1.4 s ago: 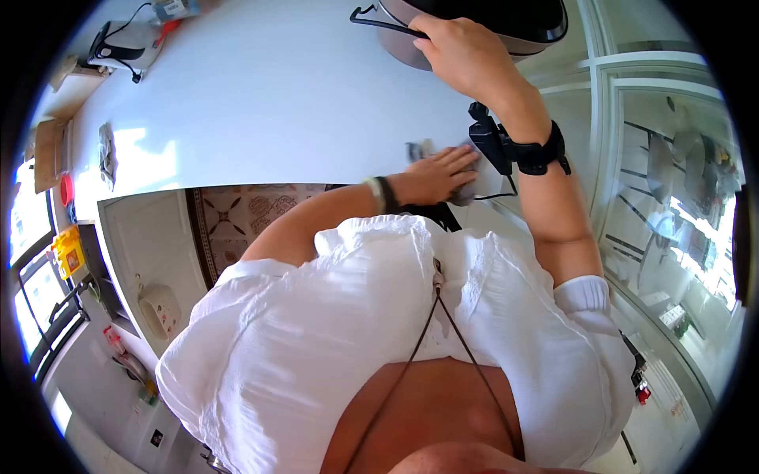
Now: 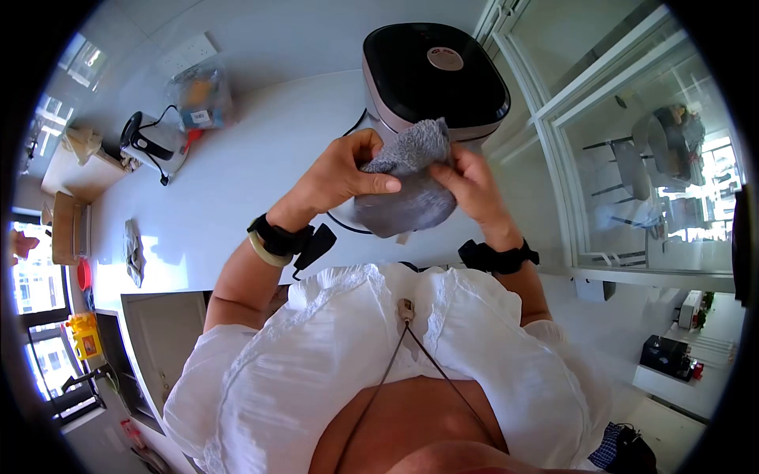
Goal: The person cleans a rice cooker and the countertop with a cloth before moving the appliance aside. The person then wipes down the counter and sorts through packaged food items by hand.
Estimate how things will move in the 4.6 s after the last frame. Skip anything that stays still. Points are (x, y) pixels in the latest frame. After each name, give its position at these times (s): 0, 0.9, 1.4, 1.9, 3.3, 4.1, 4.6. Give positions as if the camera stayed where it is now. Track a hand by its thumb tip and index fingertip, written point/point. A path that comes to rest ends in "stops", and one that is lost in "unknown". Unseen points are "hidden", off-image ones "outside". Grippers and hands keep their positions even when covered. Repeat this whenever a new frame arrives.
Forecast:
gray cleaning cloth: (407, 180) (399, 33) (409, 33) (460, 45) (451, 115) (431, 88) (430, 81)
left hand: (401, 186)/(379, 163) (391, 70)/(399, 45) (407, 30)/(421, 24) (441, 32)/(451, 26) (427, 123)/(437, 104) (397, 84)/(407, 62) (405, 56)/(442, 39)
right hand: (432, 166)/(424, 145) (392, 75)/(398, 70) (412, 25)/(413, 28) (475, 51)/(474, 45) (444, 119)/(452, 92) (406, 124)/(422, 91) (386, 120)/(390, 74)

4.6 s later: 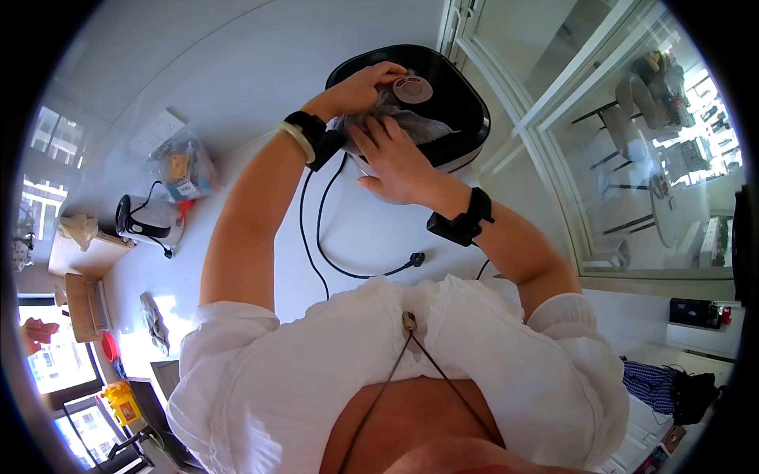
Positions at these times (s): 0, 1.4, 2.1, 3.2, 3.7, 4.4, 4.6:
gray cleaning cloth: (401, 121) (421, 72) (461, 132) (356, 65) (408, 60) (380, 131) (411, 148)
left hand: (369, 98)/(403, 67) (481, 181)/(481, 139) (444, 182)/(447, 146) (353, 105)/(351, 82) (385, 55)/(404, 45) (376, 156)/(382, 126) (416, 181)/(425, 149)
right hand: (364, 175)/(357, 127) (383, 49)/(374, 50) (447, 115)/(472, 101) (349, 94)/(349, 68) (412, 114)/(413, 82) (444, 186)/(449, 160) (463, 197)/(470, 174)

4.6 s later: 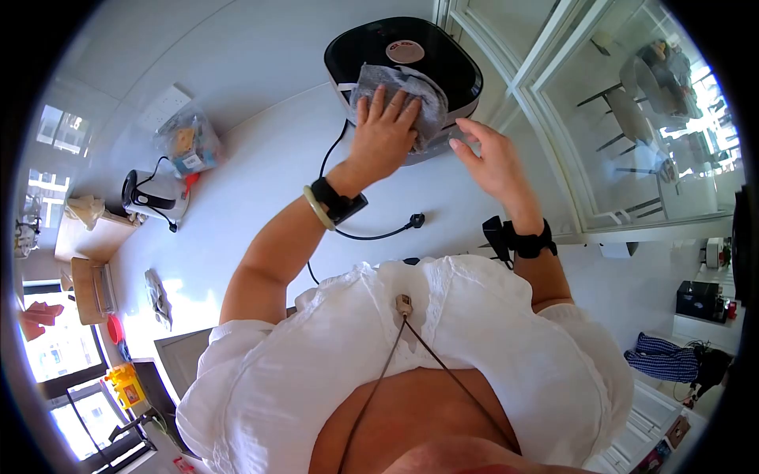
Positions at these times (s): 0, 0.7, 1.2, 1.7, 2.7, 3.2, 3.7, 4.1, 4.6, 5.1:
gray cleaning cloth: (403, 101) (450, 100) outside (498, 32) hidden hidden (566, 82) hidden (428, 180) (402, 105)
left hand: (410, 132)/(417, 101) (448, 131)/(470, 114) (474, 2)/outside (500, 10)/(510, 16) unknown
right hand: (455, 142)/(461, 122) (468, 132)/(468, 118) (517, 102)/(525, 76) (511, 121)/(515, 95) (496, 122)/(501, 87) (501, 162)/(506, 128) (483, 223)/(477, 201) (473, 246)/(470, 236) (494, 254)/(488, 241) (478, 150)/(481, 130)

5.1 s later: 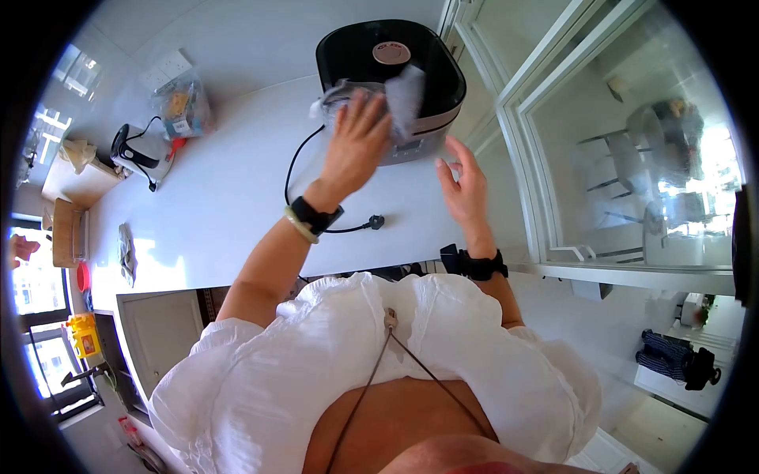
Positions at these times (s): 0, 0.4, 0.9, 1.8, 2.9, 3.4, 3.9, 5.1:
gray cleaning cloth: (374, 104) (418, 87) (346, 124) (319, 84) (329, 135) (304, 138) (308, 159) (394, 206)
left hand: (383, 140)/(388, 118) (444, 128)/(460, 105) (357, 151)/(332, 127) (319, 80)/(334, 84) (326, 123)/(342, 123) (300, 124)/(318, 126) (335, 153)/(333, 146) (293, 157)/(313, 161)
right hand: (440, 160)/(448, 141) (447, 125)/(459, 106) (452, 77)/(460, 72) (455, 71)/(466, 68) (439, 67)/(438, 74) (428, 88)/(426, 95) (411, 97)/(421, 104) (415, 204)/(417, 188)

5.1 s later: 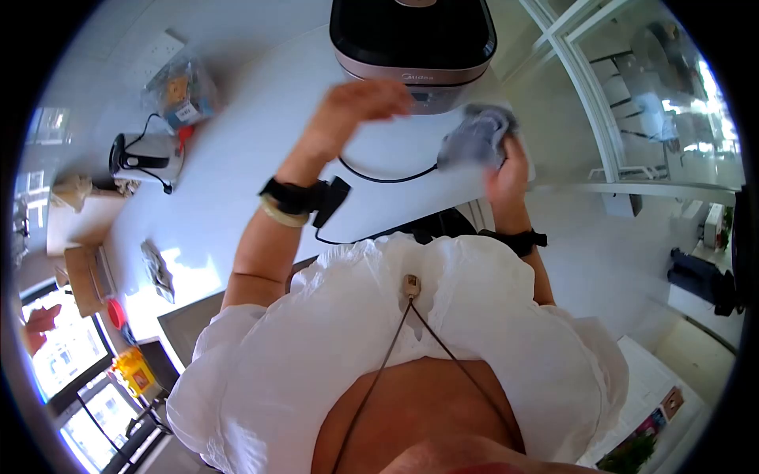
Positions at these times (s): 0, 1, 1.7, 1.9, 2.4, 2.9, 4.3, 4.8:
gray cleaning cloth: (477, 136) (497, 27) (472, 31) (474, 70) (499, 55) (475, 12) outside outside
left hand: (388, 89)/(405, 93) (401, 13)/outside (402, 16)/outside (400, 15)/outside (399, 16)/outside (398, 15)/outside (393, 13)/outside (391, 13)/outside
right hand: (500, 133)/(496, 117) (500, 30)/(482, 24) (473, 52)/(470, 35) (480, 62)/(461, 63) (499, 55)/(489, 44) outside/(459, 1) outside outside

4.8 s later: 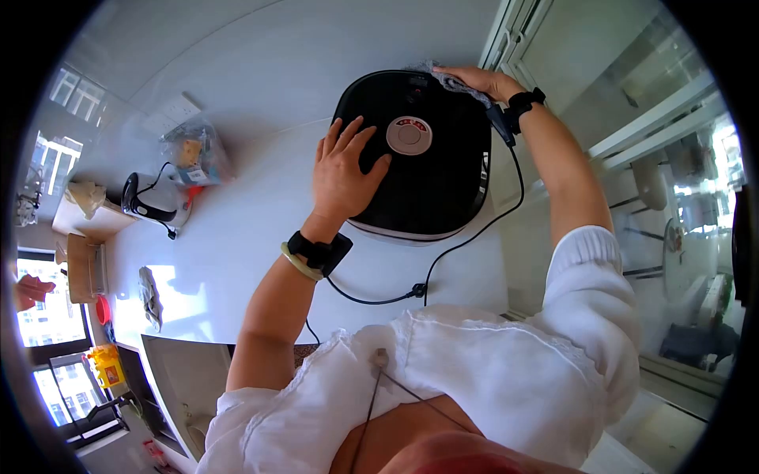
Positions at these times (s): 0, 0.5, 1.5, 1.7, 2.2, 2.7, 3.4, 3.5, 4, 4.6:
gray cleaning cloth: (454, 83) (485, 108) (479, 284) (492, 293) (413, 285) (321, 242) (498, 236) (504, 211) hidden hidden
black and rose-gold rice cooker: (410, 156) (410, 156) (410, 156) (410, 156) (410, 156) (410, 156) (410, 156) (410, 156) (417, 163) (370, 180)
black power cord with plug: (353, 299) (353, 299) (353, 299) (334, 290) (271, 276) (260, 272) (282, 212) (297, 192) (344, 134) hidden
left hand: (383, 157)/(371, 128) (386, 157)/(373, 128) (355, 270)/(349, 255) (373, 317)/(373, 302) (264, 260)/(269, 257) (249, 262)/(256, 258) (274, 169)/(284, 158) (297, 150)/(307, 138) (345, 141)/(360, 143) (288, 183)/(288, 168)
right hand: (434, 68)/(434, 75) (485, 90)/(465, 102) (494, 272)/(482, 265) (514, 278)/(500, 272) (416, 274)/(418, 262) (317, 267)/(320, 243) (511, 217)/(504, 217) (509, 189)/(498, 189) (473, 185)/(477, 180) (447, 199)/(456, 195)

